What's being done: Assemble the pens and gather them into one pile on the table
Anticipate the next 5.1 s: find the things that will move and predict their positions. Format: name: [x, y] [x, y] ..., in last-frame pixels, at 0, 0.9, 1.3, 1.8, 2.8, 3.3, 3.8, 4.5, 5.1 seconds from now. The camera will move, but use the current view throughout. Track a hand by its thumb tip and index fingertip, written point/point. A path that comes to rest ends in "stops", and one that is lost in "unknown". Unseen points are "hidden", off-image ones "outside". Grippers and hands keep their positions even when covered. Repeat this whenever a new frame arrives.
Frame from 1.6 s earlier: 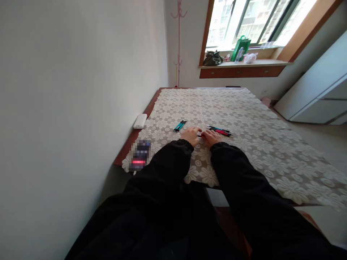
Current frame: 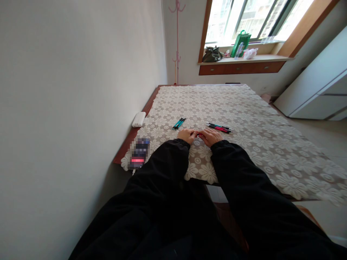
red pen barrel: [200, 135] [201, 135] [204, 133] [207, 134] [203, 136] stops
black pen grip section: [195, 134] [196, 134] [194, 132] [188, 130] [188, 131] [191, 132] [189, 131] [192, 135] [191, 134]
left hand: [197, 132]/[196, 136] [197, 132]/[196, 136] [194, 133]/[198, 132] [188, 130]/[191, 129] [189, 130]/[192, 130] [194, 133]/[196, 131] [190, 132]/[192, 131] [195, 140]/[196, 138] [192, 138]/[196, 136]
right hand: [200, 135]/[198, 134] [199, 135]/[198, 134] [202, 133]/[201, 132] [204, 134]/[203, 133] [201, 137]/[199, 137] [202, 134]/[200, 131] [206, 132]/[204, 133] [208, 133]/[204, 132] [205, 138]/[202, 137]

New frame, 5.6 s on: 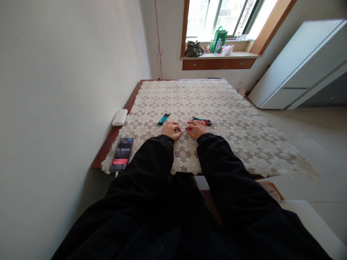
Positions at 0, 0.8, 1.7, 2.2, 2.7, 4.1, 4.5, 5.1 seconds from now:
left hand: [181, 133]/[181, 132] [179, 131]/[180, 131] [180, 131]/[181, 130] [179, 130]/[180, 129] [182, 131]/[182, 130] [175, 127]/[176, 128] [179, 128]/[180, 128] [186, 133]/[186, 131]

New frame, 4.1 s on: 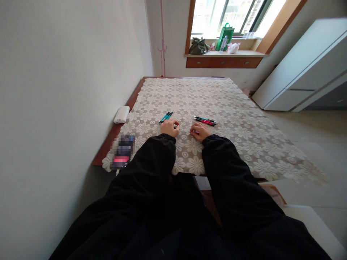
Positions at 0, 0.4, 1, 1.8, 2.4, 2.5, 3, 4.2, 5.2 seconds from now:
red pen barrel: [193, 132] [196, 133] [193, 130] [197, 130] [192, 130] [193, 129] [201, 125] [197, 127] [191, 130]
left hand: [178, 126]/[178, 127] [181, 127]/[182, 127] [189, 132]/[188, 130] [186, 129]/[186, 129] [188, 130]/[187, 130] [188, 130]/[187, 130] [182, 133]/[185, 131] [181, 128]/[181, 128] [185, 130]/[186, 130]
right hand: [190, 133]/[190, 133] [195, 128]/[194, 129] [189, 129]/[189, 130] [195, 130]/[195, 130] [191, 131]/[190, 131] [190, 131]/[189, 131] [202, 120]/[202, 116] [196, 128]/[193, 127] [190, 132]/[188, 131]

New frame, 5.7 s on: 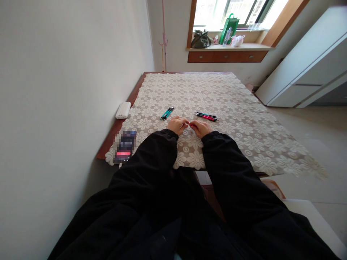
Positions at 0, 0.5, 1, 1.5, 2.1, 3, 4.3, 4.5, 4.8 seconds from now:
left hand: [187, 126]/[189, 124] [187, 126]/[188, 126] [187, 125]/[188, 123] [181, 125]/[184, 119] [181, 125]/[185, 122] [186, 126]/[188, 124] stops

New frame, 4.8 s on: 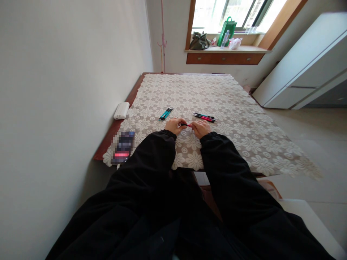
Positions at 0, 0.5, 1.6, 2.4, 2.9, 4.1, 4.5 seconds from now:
red pen barrel: [189, 126] [189, 125] [202, 120] [203, 119] [206, 119] stops
black pen grip section: [184, 125] [184, 125] [196, 119] [197, 117] [198, 117] hidden hidden
teal pen barrel: [166, 115] [166, 115] [166, 115] [173, 118] [183, 116] [187, 123] [187, 124]
black pen grip section: hidden hidden hidden [175, 113] [189, 111] [181, 123] [181, 125]
left hand: [185, 127]/[186, 124] [185, 127]/[186, 124] [175, 121]/[174, 115] [172, 122]/[172, 118] [180, 121]/[179, 117] [183, 124]/[183, 121] [184, 126]/[184, 123]
right hand: [189, 126]/[189, 126] [189, 126]/[189, 127] [202, 119]/[202, 119] [202, 118]/[201, 118] [183, 121]/[182, 120] [188, 124]/[187, 122] [187, 125]/[187, 124]

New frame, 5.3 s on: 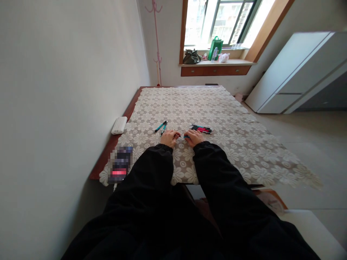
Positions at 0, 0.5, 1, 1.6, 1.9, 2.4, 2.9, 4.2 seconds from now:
teal pen barrel: [187, 136] [192, 136] [189, 137] [190, 137] [190, 137] [191, 137] [195, 140] [189, 139]
right hand: [186, 138]/[184, 137] [192, 138]/[189, 136] [187, 136]/[186, 137] [189, 135]/[188, 135] [186, 138]/[185, 138] [188, 137]/[186, 135] [199, 136]/[195, 135] [192, 137]/[188, 138]

